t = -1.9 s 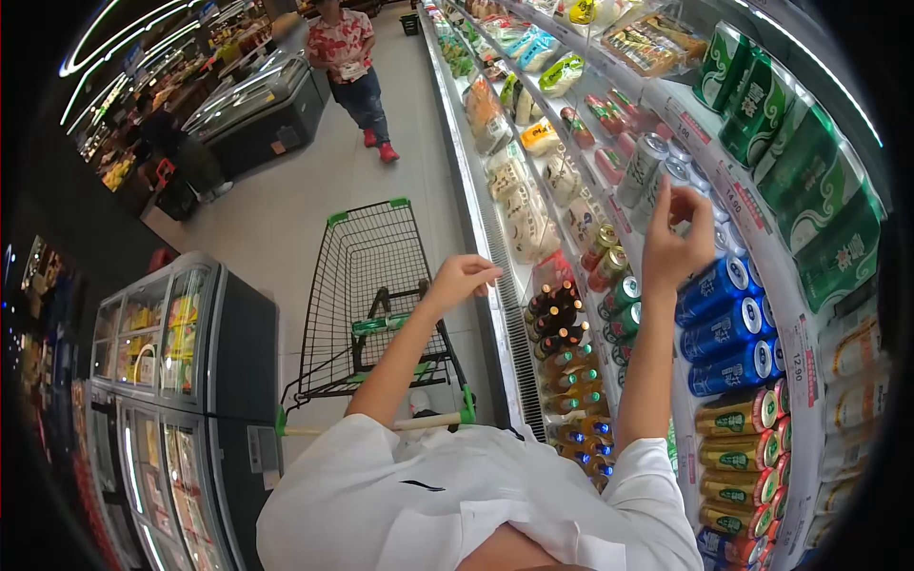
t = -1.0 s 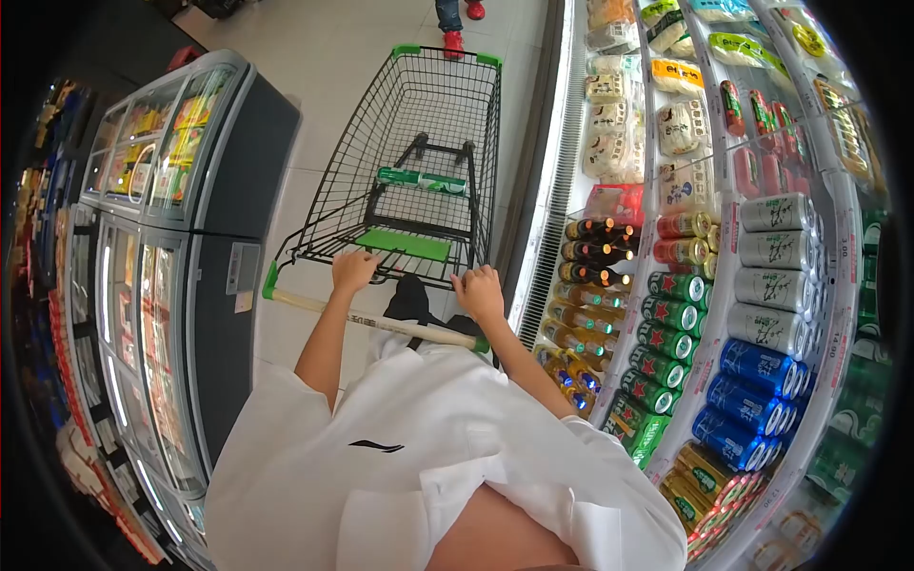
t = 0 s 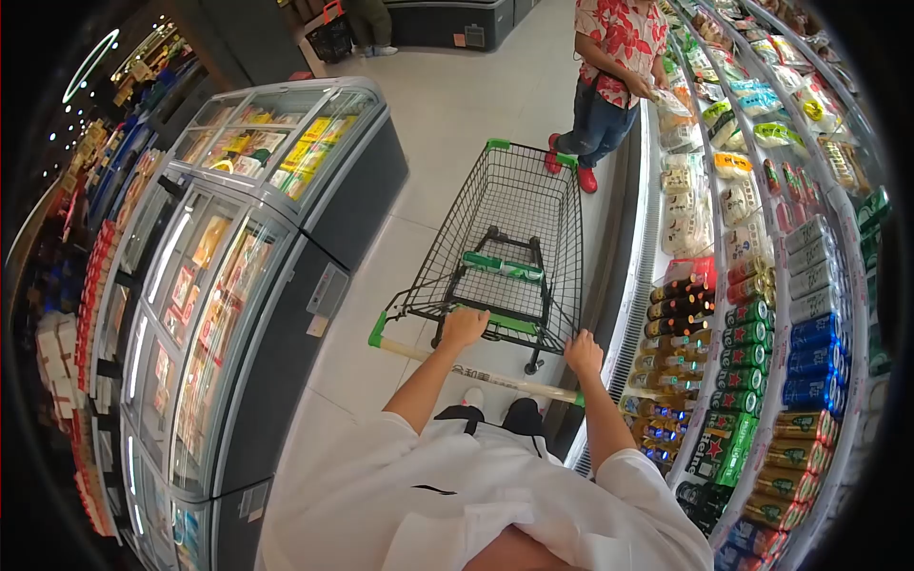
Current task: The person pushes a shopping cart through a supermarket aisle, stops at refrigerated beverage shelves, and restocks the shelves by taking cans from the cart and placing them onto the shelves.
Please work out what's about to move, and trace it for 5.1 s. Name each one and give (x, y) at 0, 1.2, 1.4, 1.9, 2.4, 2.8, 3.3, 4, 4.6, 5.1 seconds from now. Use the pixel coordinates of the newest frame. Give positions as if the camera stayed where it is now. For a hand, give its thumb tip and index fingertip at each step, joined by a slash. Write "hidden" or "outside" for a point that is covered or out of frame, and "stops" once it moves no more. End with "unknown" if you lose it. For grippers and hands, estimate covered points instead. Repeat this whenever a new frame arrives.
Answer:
black wire shopping cart with green trim: (500, 264) (473, 456) (462, 461) (421, 457) (414, 438) (429, 423) (408, 393) (398, 407) (409, 437) (428, 455)
left hand: (488, 311)/(476, 321) (376, 492)/(372, 496) (371, 495)/(366, 499) (347, 469)/(339, 468) (334, 432)/(325, 429) (339, 412)/(331, 403) (332, 353)/(327, 344) (355, 332)/(356, 324) (405, 353)/(408, 343) (482, 387)/(488, 375)
right hand: (568, 339)/(580, 339) (518, 522)/(529, 515) (507, 531)/(518, 524) (461, 534)/(467, 535) (433, 523)/(439, 526) (417, 511)/(423, 515) (365, 474)/(368, 481) (322, 447)/(320, 453) (316, 427)/(313, 435) (342, 411)/(334, 416)

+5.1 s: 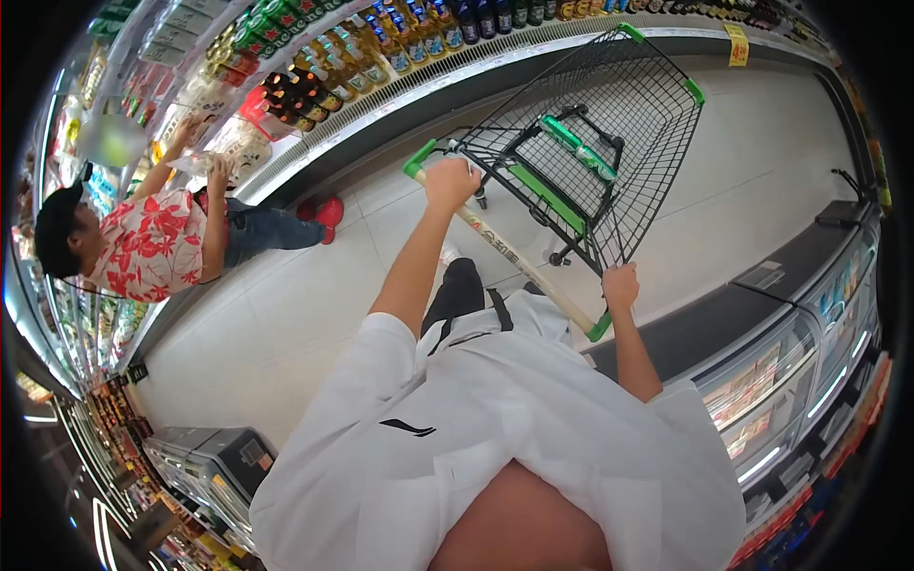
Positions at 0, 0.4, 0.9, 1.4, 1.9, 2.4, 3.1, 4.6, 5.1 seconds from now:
black wire shopping cart with green trim: (574, 157) (554, 113) (576, 78) (591, 82) stops
green beer can: (596, 163) (596, 163) (596, 163) (596, 163) (595, 146) (569, 102) outside hidden hidden
left hand: (475, 170)/(462, 176) (451, 108)/(436, 111) (449, 92)/(438, 98) (571, 96)/(561, 97) (581, 136)/(594, 131) (573, 85)/(575, 92) outside unknown
right hand: (614, 267)/(625, 269) (586, 247)/(598, 250) (589, 221)/(602, 223) (581, 142)/(583, 151) (565, 146)/(565, 153) (562, 106)/(581, 104) outside unknown

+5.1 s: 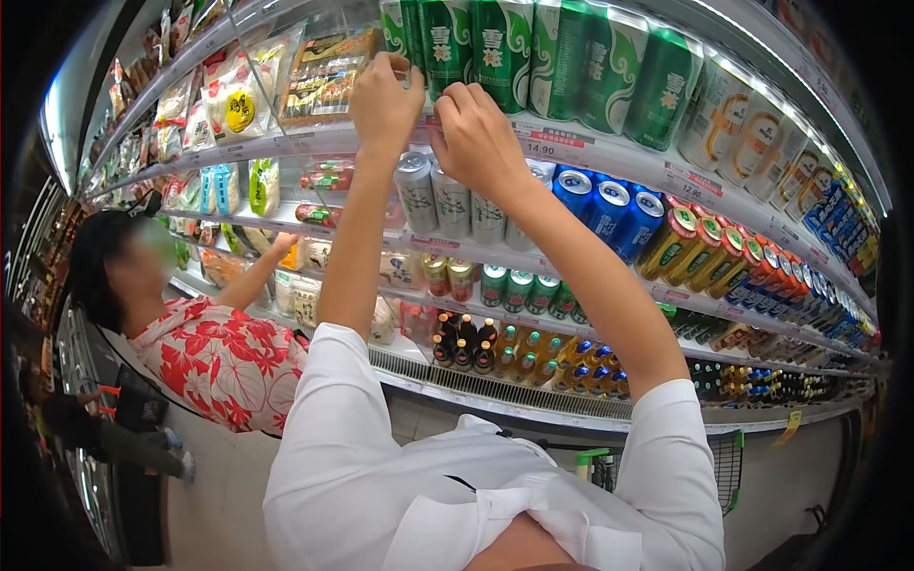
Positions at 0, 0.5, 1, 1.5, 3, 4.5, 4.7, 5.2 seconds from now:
black wire shopping cart with green trim: (714, 471) (714, 471) (714, 471) (727, 514) (690, 544) stops
green beer can: (636, 469) (636, 469) (636, 469) (636, 469) (631, 505) (411, 189) (344, 84) (394, 43)
left hand: (418, 72)/(404, 65) (428, 63)/(387, 56) (569, 300)/(558, 311) (627, 538)/(623, 529) (638, 505)/(634, 498) (479, 265)/(358, 180) (383, 128)/(283, 73) (404, 36)/outside
right hand: (442, 129)/(447, 118) (442, 146)/(448, 127) (566, 382)/(576, 389) (635, 563)/outside (627, 517)/(641, 510) (426, 234)/(454, 177) (369, 131)/(389, 90) (389, 108)/(407, 73)

